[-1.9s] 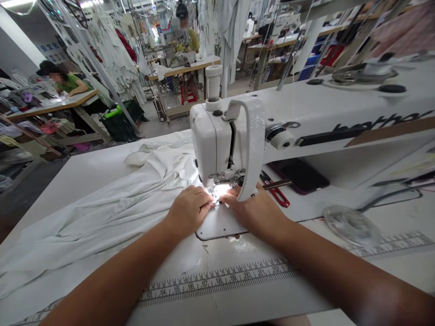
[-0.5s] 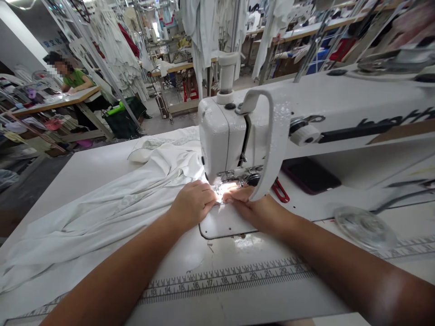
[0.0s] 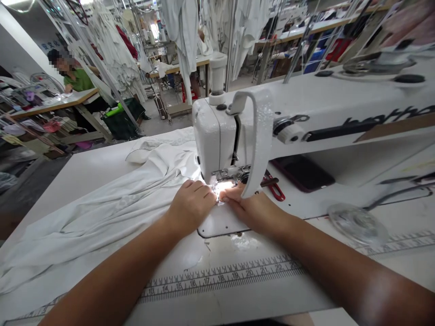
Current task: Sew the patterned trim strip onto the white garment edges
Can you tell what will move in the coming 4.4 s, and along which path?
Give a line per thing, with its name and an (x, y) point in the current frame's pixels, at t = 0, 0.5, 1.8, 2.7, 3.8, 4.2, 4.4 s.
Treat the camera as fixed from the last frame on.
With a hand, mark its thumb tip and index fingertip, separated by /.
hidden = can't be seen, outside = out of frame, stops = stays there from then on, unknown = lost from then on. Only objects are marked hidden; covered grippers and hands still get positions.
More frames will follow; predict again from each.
white garment with patterned trim: (130, 197) (132, 197) (134, 199) (139, 199) (145, 199) (143, 200) (141, 200)
left hand: (215, 197)/(208, 205) (215, 198)/(212, 202) (213, 208)/(218, 209) (208, 202)/(211, 206) (207, 196)/(211, 194) stops
right hand: (226, 196)/(223, 206) (240, 190)/(232, 195) (240, 202)/(235, 209) (234, 202)/(222, 199) (238, 196)/(231, 204) (233, 195)/(231, 204) (236, 195)/(236, 207)

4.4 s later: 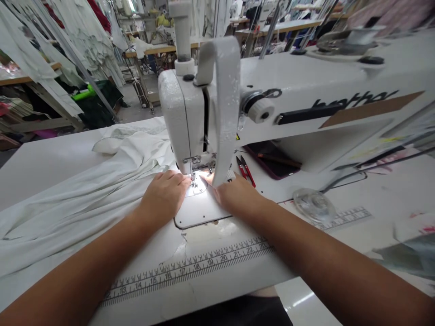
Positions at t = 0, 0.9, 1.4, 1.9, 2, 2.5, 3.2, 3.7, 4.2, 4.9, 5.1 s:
white garment with patterned trim: (109, 195) (108, 198) (111, 180) (108, 195) (108, 198) (109, 198) (114, 197) (119, 232) (131, 239) (103, 270) (114, 261)
left hand: (184, 187)/(189, 185) (169, 230)/(172, 222) (185, 191)/(189, 193) (187, 194)/(194, 193) (188, 196)/(194, 198) (190, 195)/(197, 192) (183, 196)/(189, 194) outside (151, 203)/(150, 184) outside/(190, 307) outside/(184, 306)
right hand: (214, 185)/(214, 196) (204, 198)/(188, 190) (200, 203)/(185, 198) (210, 206)/(198, 206) (213, 206)/(200, 208) (212, 206)/(201, 208) (213, 200)/(202, 203) outside outside outside outside

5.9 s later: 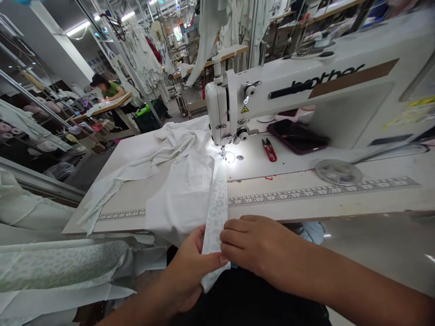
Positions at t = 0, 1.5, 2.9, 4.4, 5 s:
white garment with patterned trim: (182, 177) (185, 170) (186, 169) (186, 158) (185, 156)
left hand: (236, 260)/(227, 230) (223, 171)/(224, 168) (237, 199)/(238, 180) (219, 158)/(221, 157) (211, 165)/(219, 163)
right hand: (228, 254)/(227, 259) (266, 244)/(254, 251) (255, 231)/(247, 235) (234, 173)/(232, 178) (242, 180)/(230, 177)

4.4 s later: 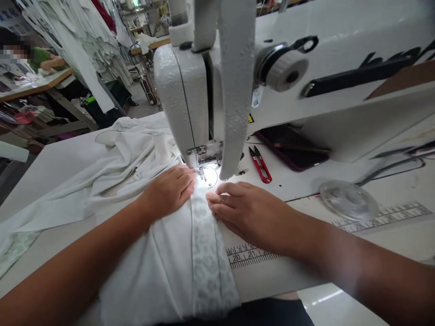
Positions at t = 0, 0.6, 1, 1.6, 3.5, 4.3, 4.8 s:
white garment with patterned trim: (139, 192) (134, 193) (134, 218) (120, 294) (136, 216) (129, 189) (136, 204)
left hand: (193, 184)/(196, 180) (182, 201)/(193, 195) (200, 323)/(209, 295) outside (198, 206)/(200, 201) (183, 168)/(185, 167) (223, 280)/(230, 280)
right hand: (217, 213)/(214, 217) (232, 235)/(212, 225) outside outside unknown

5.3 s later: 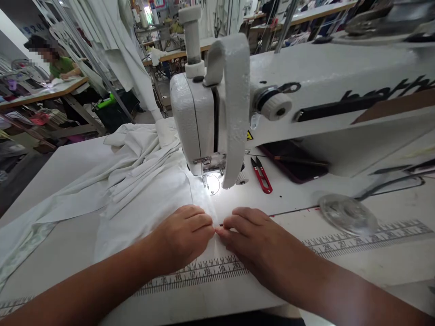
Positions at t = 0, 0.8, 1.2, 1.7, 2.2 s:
white garment with patterned trim: (139, 188) (130, 164) stops
left hand: (210, 235)/(214, 238) (197, 188)/(200, 190) (196, 187)/(197, 191) (197, 186)/(198, 190) (196, 183)/(199, 187)
right hand: (228, 242)/(218, 242) (219, 199)/(210, 199) (220, 202)/(210, 203) (220, 205)/(215, 208) (222, 199)/(219, 203)

